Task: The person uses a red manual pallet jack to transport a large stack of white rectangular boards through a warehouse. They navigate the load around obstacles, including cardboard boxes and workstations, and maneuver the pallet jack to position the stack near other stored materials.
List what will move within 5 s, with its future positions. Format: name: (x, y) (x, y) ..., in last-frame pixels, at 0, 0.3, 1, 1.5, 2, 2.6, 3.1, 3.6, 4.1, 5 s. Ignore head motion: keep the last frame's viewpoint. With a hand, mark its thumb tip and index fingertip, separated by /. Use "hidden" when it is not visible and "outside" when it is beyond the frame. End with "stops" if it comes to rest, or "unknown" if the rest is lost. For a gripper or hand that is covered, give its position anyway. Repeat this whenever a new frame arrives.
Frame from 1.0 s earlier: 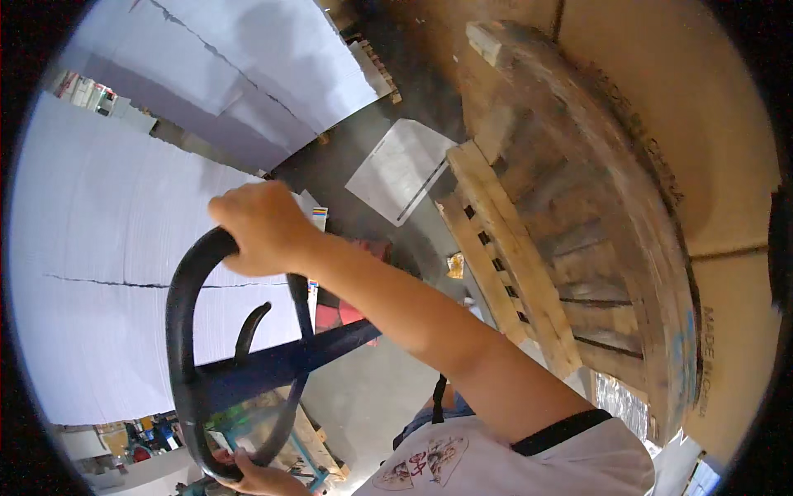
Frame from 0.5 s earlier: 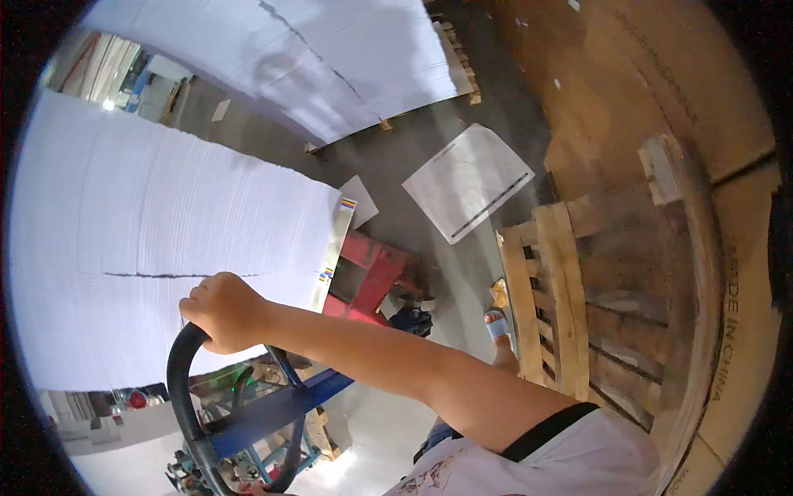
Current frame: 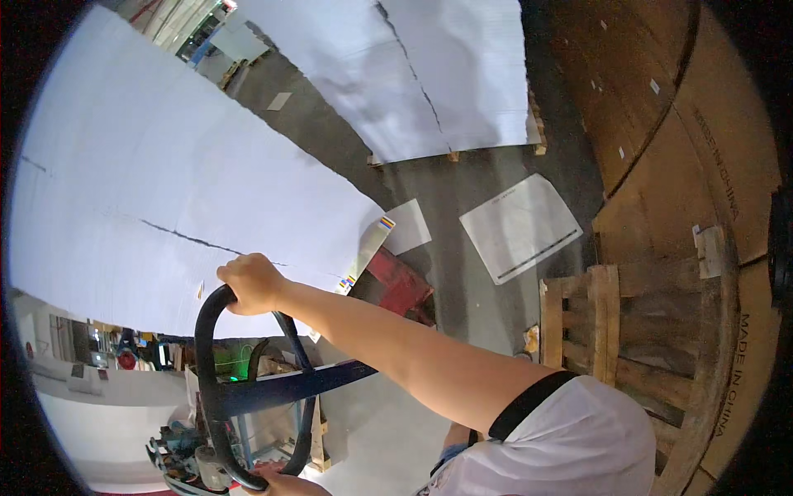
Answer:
red pallet jack with blue handle: (328, 376) (297, 367) (240, 360) (225, 344) (203, 327) (188, 300) (190, 278) (177, 263) (165, 245) (162, 213)
tall stack of white boards: (174, 192) (144, 215) (157, 258) (163, 229) (161, 223) (162, 202) (171, 174) (163, 175) (150, 183) (157, 164)
left hand: (246, 461)/(236, 467) (247, 451)/(233, 463) (203, 413)/(198, 416) (183, 397)/(181, 404) (167, 367)/(165, 370) (154, 332)/(151, 334) (149, 307)/(147, 307) (149, 272)/(146, 271) (147, 243)/(145, 242) (151, 214)/(149, 213)
right hand: (235, 301)/(235, 283) (220, 297)/(220, 284) (192, 292)/(192, 284) (178, 298)/(177, 289) (169, 286)/(168, 281) (161, 268)/(160, 262) (159, 256)/(157, 246) (159, 239)/(159, 233) (163, 213)/(163, 210) (167, 183)/(167, 181)

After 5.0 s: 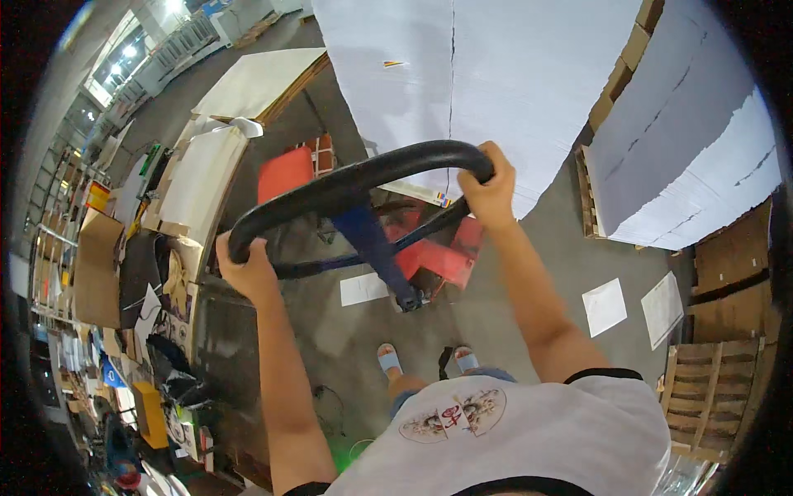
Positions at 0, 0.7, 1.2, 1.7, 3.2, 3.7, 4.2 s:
red pallet jack with blue handle: (394, 270) (373, 180) (464, 168) (477, 147) (547, 15) (574, 45) (572, 48)
tall stack of white boards: (471, 81) (427, 25) outside outside outside outside (606, 14)
left hand: (258, 238)/(246, 232) (301, 103)/(295, 94) (297, 77)/(291, 76) (339, 48)/(330, 48) outside outside outside
right hand: (466, 172)/(476, 167) (464, 145)/(473, 142) (448, 82)/(462, 76) (441, 45)/(448, 38) outside outside (594, 24)/(597, 27)

